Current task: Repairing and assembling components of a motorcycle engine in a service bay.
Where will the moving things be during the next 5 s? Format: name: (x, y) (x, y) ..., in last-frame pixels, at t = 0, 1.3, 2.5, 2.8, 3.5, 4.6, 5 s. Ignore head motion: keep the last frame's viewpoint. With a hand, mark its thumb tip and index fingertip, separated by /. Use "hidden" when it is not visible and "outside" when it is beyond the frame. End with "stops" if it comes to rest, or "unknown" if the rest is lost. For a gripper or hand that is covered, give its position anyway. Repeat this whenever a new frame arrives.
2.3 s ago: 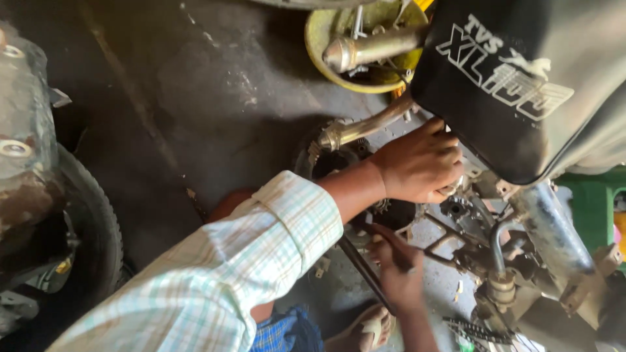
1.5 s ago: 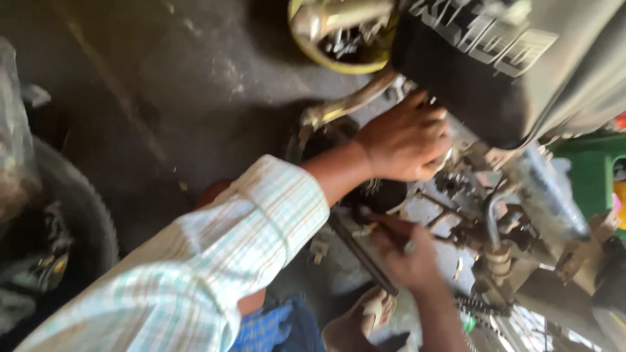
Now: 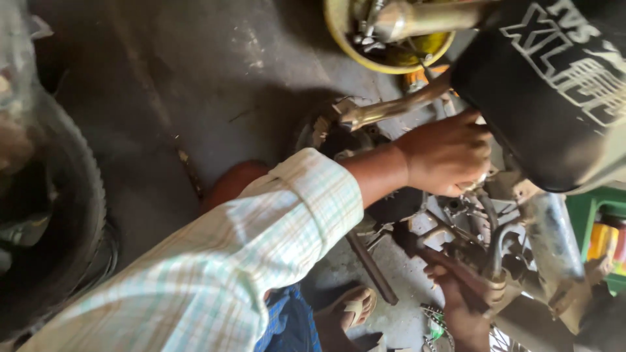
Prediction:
wooden-handled cleaning brush: (442, 264) (394, 259) (320, 284) (315, 268) (327, 248) (376, 257) (365, 249)
motorcycle engine with pedal cranks: (386, 203) (405, 204) (414, 199) (409, 203) (422, 209) (402, 208) (407, 207)
left hand: (462, 188)/(459, 172) (464, 188)/(464, 172) (467, 183)/(470, 166) (464, 183)/(465, 168) (477, 175)/(517, 149) (465, 188)/(484, 170) (467, 189)/(495, 170)
right hand: (435, 270)/(432, 255) (373, 281)/(382, 268) (319, 301)/(323, 278) (300, 274)/(306, 255) (317, 247)/(327, 228) (371, 266)/(378, 246) (365, 261)/(373, 240)

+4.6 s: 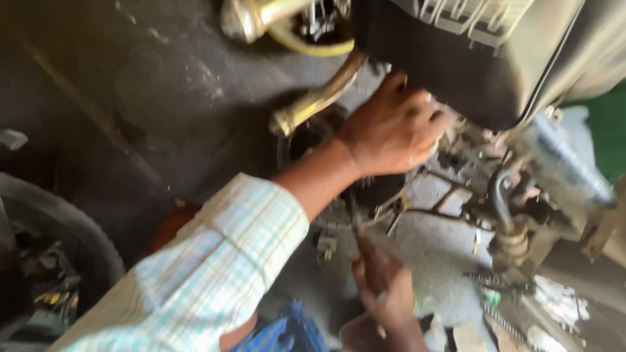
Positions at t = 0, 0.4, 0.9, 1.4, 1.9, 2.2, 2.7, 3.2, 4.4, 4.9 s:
wooden-handled cleaning brush: (363, 244) (348, 241) (372, 208) (365, 202) (376, 205) (379, 209) (384, 202) (398, 193) (388, 179) (380, 184)
motorcycle engine with pedal cranks: (372, 186) (374, 184) (373, 182) (328, 139) (357, 175) (378, 172) (401, 173) (419, 174) (419, 169) (409, 169)
left hand: (431, 142)/(442, 115) (431, 142)/(449, 111) (432, 147)/(443, 117) (428, 149)/(446, 117) (425, 144)/(437, 126) (428, 134)/(433, 114) (434, 137)/(437, 118) (445, 129)/(443, 118) (442, 132)/(439, 122) (441, 133)/(435, 123)
right hand: (361, 256)/(362, 232) (352, 253)/(352, 229) (356, 213)/(356, 210) (344, 206)/(342, 194) (365, 205)/(365, 187) (372, 209)/(371, 194) (377, 193)/(380, 178) (397, 186)/(390, 170) (391, 169)/(379, 158) (386, 174)/(375, 162)

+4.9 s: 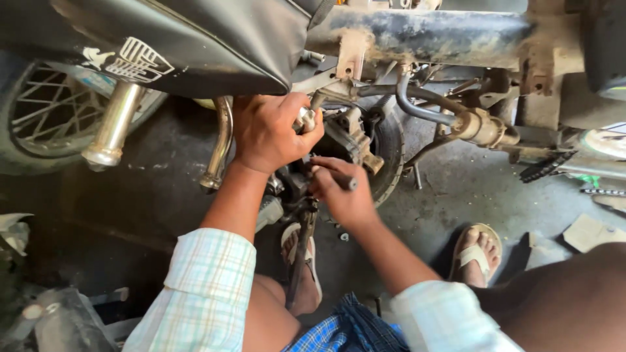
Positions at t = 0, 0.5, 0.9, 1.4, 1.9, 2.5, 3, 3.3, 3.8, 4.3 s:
wooden-handled cleaning brush: (328, 173) (343, 164) (329, 192) (332, 183) (332, 208) (359, 200) (366, 200) (336, 224) (310, 206) (320, 222)
motorcycle engine with pedal cranks: (318, 152) (319, 153) (319, 158) (307, 158) (306, 169) (301, 171) (299, 172) (298, 173) (298, 172) (292, 180)
left hand: (320, 108)/(305, 106) (316, 106)/(304, 103) (315, 108)/(302, 106) (319, 107)/(300, 109) (320, 111)/(303, 104) (320, 118)/(301, 109) (320, 115)/(299, 110) (320, 118)/(301, 110) (322, 121)/(301, 111) (320, 123)/(300, 112)
right hand: (323, 163)/(314, 159) (337, 158)/(324, 154) (319, 192)/(320, 186) (321, 186)/(321, 177) (325, 211)/(324, 196) (360, 206)/(350, 193) (354, 200)/(349, 186) (333, 224)/(325, 208) (304, 211)/(302, 192) (320, 231)/(316, 207)

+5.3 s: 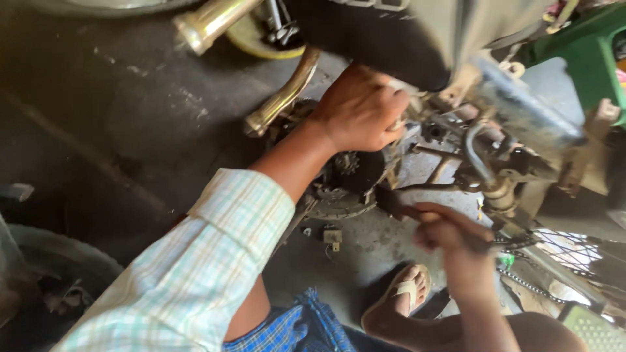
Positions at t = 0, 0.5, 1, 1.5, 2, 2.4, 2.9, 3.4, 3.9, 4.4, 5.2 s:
wooden-handled cleaning brush: (423, 217) (456, 213) (481, 238) (487, 240) (419, 236) (383, 228) (379, 199) (369, 159) (347, 211) (379, 224) (413, 197)
motorcycle engine with pedal cranks: (347, 166) (366, 163) (347, 174) (351, 183) (345, 186) (341, 181) (317, 171) (296, 161) (303, 168) (329, 177) (325, 189)
left hand: (401, 126)/(396, 109) (389, 164)/(384, 159) (364, 260)/(360, 253) (372, 266)/(366, 259) (346, 280)/(339, 252) (327, 274)/(314, 268) (310, 317)/(303, 318) (287, 289)/(280, 300) (316, 335)/(301, 338) (347, 331)/(324, 317) (369, 317)/(378, 297)
right hand: (434, 222)/(419, 210) (503, 230)/(476, 215) (490, 242)/(471, 228) (490, 244)/(476, 225) (413, 251)/(412, 225) (377, 245)/(381, 222) (376, 217)/(376, 193) (356, 173)/(366, 149) (330, 223)/(338, 205) (372, 252)/(378, 227) (412, 198)/(404, 187)

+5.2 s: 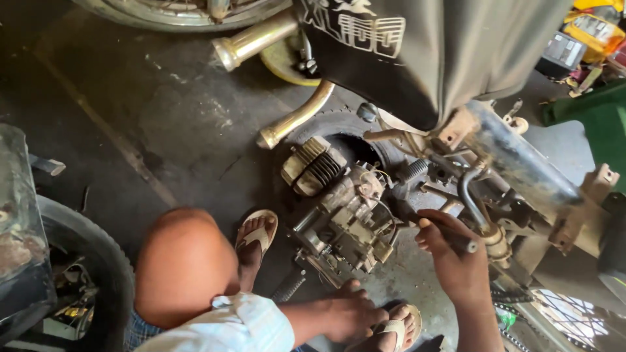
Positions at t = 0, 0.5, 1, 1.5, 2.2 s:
wooden-handled cleaning brush: (428, 226) (396, 221) (365, 200) (368, 201) (344, 216)
motorcycle engine with pedal cranks: (344, 207) (341, 210) (337, 208) (336, 204) (330, 193)
left hand: (367, 337)/(378, 320) (372, 331)/(368, 322) (377, 331)/(378, 323) (377, 324)/(392, 310) (375, 317)/(380, 306)
right hand: (427, 226)/(421, 216) (394, 222)/(389, 212) (361, 205)/(360, 193) (361, 201)/(355, 194) (348, 210)/(339, 202)

